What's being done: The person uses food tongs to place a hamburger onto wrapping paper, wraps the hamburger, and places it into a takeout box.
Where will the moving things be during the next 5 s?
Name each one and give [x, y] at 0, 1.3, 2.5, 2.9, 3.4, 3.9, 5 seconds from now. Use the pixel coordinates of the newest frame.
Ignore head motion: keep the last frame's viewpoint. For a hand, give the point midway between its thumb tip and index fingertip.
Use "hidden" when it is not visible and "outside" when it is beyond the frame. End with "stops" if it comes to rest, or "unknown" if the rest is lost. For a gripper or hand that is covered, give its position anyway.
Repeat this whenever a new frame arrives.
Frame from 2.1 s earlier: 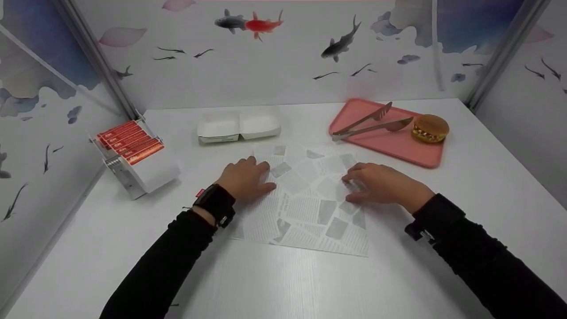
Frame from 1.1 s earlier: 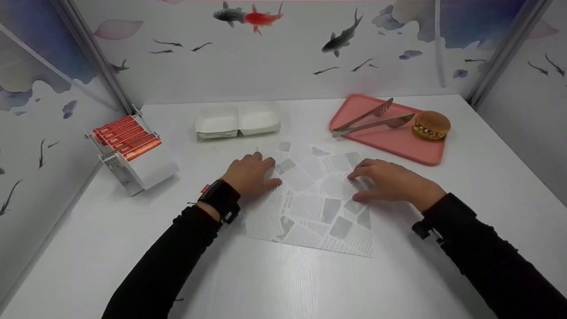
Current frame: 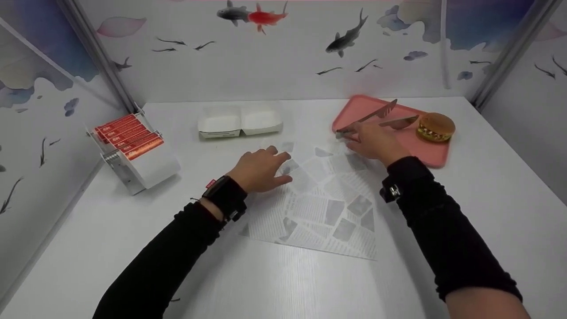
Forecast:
metal food tongs: [377, 119] [381, 119] [398, 100] [410, 93] [398, 96] [418, 92] [461, 124]
left hand: [294, 170] [353, 132] [376, 132] [389, 138] [397, 147] [385, 161] [265, 208]
right hand: [351, 140] [374, 155] [384, 118] [386, 114] [390, 117] [413, 111] [469, 138]

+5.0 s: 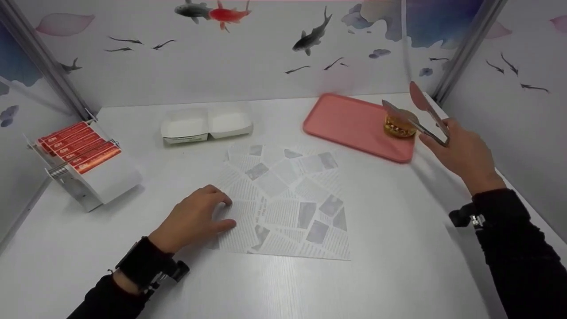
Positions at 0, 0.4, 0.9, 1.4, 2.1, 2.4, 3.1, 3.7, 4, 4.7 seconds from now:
metal food tongs: [423, 121] [422, 132] [419, 135] [420, 132] [426, 127] [412, 121] [344, 150] [312, 188] [309, 196] [313, 204]
hamburger: [400, 125] [400, 125] [401, 125] [402, 121] [405, 113] [389, 106] [312, 133] [281, 175] [278, 183] [278, 185]
right hand: [432, 133] [431, 144] [430, 147] [433, 145] [441, 140] [431, 136] [373, 163] [342, 197] [337, 202] [338, 208]

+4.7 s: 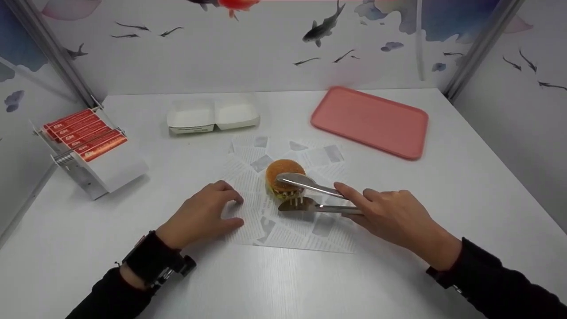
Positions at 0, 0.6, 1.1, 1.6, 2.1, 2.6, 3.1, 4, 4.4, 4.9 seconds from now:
metal food tongs: [321, 198] [345, 166] [376, 122] [386, 122] [386, 122] [385, 124] [390, 133] stops
left hand: [246, 215] [254, 210] [258, 213] [258, 216] [259, 218] [259, 223] [259, 229] [229, 161] [228, 147] [228, 152]
right hand: [346, 203] [365, 179] [391, 145] [399, 137] [397, 138] [394, 143] [346, 161] [330, 190] stops

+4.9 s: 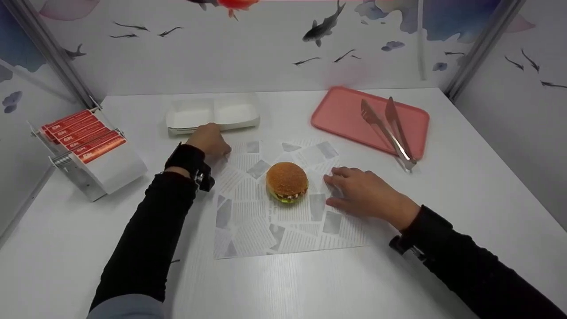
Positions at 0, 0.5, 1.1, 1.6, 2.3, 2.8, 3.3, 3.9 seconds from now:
left hand: [227, 152] [232, 151] [233, 148] [240, 138] [286, 168] [293, 180] [297, 183] [296, 185]

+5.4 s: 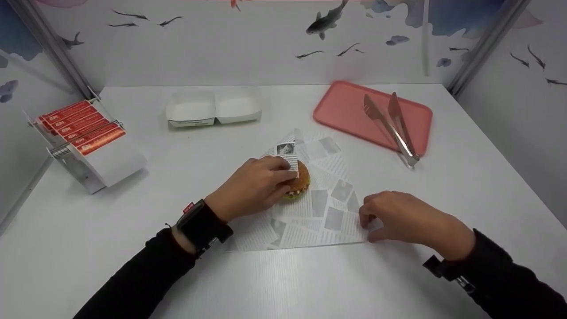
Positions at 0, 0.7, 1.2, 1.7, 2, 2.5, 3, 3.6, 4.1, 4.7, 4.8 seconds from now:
newsprint-patterned wrapping paper: [296, 202] [296, 203] [295, 202] [290, 204] [289, 203] [290, 198] [287, 199] [286, 199] [286, 200] [284, 207] [286, 210]
hamburger: [298, 181] [298, 181] [298, 181] [298, 181] [298, 181] [298, 181] [298, 181] hidden hidden [279, 195] [282, 197]
left hand: [299, 185] [298, 185] [297, 186] [295, 184] [294, 183] [291, 185] [284, 176] [288, 181] [288, 182] [290, 185] [292, 187]
right hand: [372, 236] [366, 223] [345, 197] [326, 179] [324, 177] [309, 165] [299, 160] [295, 161] [299, 180] [302, 185] [303, 186]

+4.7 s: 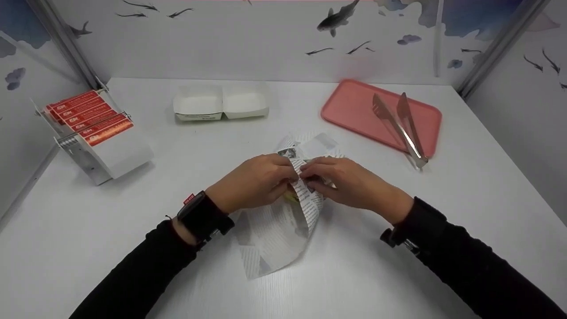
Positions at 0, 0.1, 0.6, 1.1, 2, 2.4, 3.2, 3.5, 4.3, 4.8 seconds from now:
newsprint-patterned wrapping paper: [291, 206] [292, 208] [295, 208] [297, 206] [293, 189] [294, 190] [293, 189] [292, 189] [290, 188] [283, 188]
left hand: [297, 183] [299, 185] [299, 188] [310, 193] [306, 191] stops
right hand: [309, 184] [310, 185] [333, 158] [337, 153] [349, 162] [345, 152] [333, 153] [340, 158] [327, 143] [303, 170]

